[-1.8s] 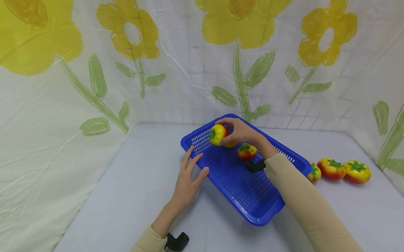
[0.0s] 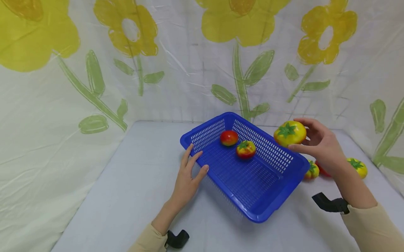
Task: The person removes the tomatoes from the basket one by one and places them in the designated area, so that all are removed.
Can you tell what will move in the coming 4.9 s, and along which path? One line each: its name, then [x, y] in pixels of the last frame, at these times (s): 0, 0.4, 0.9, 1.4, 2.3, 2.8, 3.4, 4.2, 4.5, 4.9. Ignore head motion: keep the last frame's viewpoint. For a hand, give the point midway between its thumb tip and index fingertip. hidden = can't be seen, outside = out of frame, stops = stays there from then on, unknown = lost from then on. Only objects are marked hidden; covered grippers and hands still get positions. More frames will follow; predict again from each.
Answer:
yellow-red tomato: [290, 134] [316, 150] [326, 158] [326, 170] [322, 187] [319, 190] [318, 188] stops
right hand: [289, 132] [315, 149] [327, 157] [325, 169] [322, 186] [320, 188] [319, 187] [323, 185] [324, 185] [325, 183]

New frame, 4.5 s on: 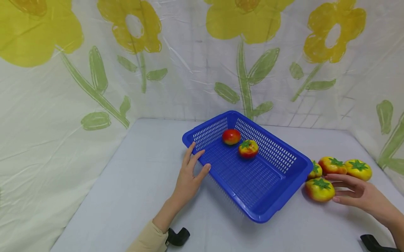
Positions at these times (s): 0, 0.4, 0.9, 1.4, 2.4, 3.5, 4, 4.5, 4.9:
red-yellow tomato: [249, 148] [249, 148] [249, 148] [249, 148] [249, 148] [230, 155] [220, 155] [217, 156] [216, 158]
right hand: [327, 186] [329, 184] [341, 172] [296, 133] [246, 137] [228, 148] [219, 150] [215, 152] [214, 154]

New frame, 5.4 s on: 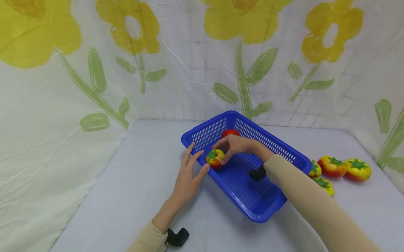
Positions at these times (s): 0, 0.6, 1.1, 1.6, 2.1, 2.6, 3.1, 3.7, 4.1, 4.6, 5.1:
red-yellow tomato: [215, 158] [216, 157] [216, 154] [216, 151] [216, 150] [219, 144] [225, 141] [236, 141] [245, 140] [257, 147] [274, 154]
right hand: [214, 156] [214, 155] [214, 151] [214, 150] [214, 148] [217, 143] [223, 140] [235, 140] [244, 138] [257, 145] [275, 153]

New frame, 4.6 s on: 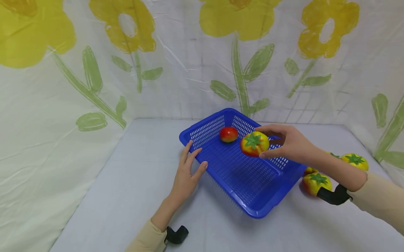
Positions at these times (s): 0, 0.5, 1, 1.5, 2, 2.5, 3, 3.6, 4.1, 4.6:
red-yellow tomato: [254, 144] [271, 151] [291, 165] [310, 163] [337, 161] [347, 168] [347, 178] [342, 182] stops
right hand: [255, 142] [272, 150] [294, 163] [314, 161] [340, 160] [346, 167] [347, 173] [343, 176] stops

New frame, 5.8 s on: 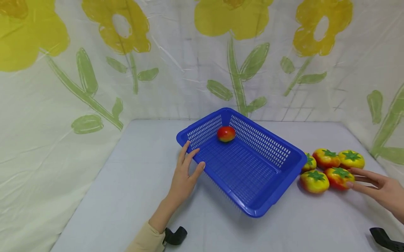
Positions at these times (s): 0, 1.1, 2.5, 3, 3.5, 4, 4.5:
right hand: [348, 175] [294, 134] [221, 126] [222, 131] [220, 134] stops

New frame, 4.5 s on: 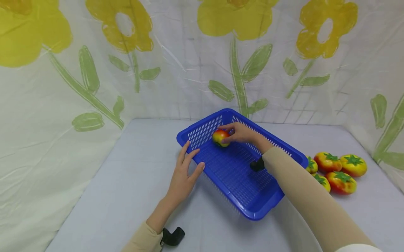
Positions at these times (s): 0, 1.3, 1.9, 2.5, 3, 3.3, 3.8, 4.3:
red-yellow tomato: [222, 138] [224, 138] [225, 135] [235, 124] [246, 124] [254, 127] [269, 140] [282, 148]
right hand: [218, 135] [219, 136] [220, 132] [230, 124] [241, 122] [249, 124] [266, 137] [279, 145]

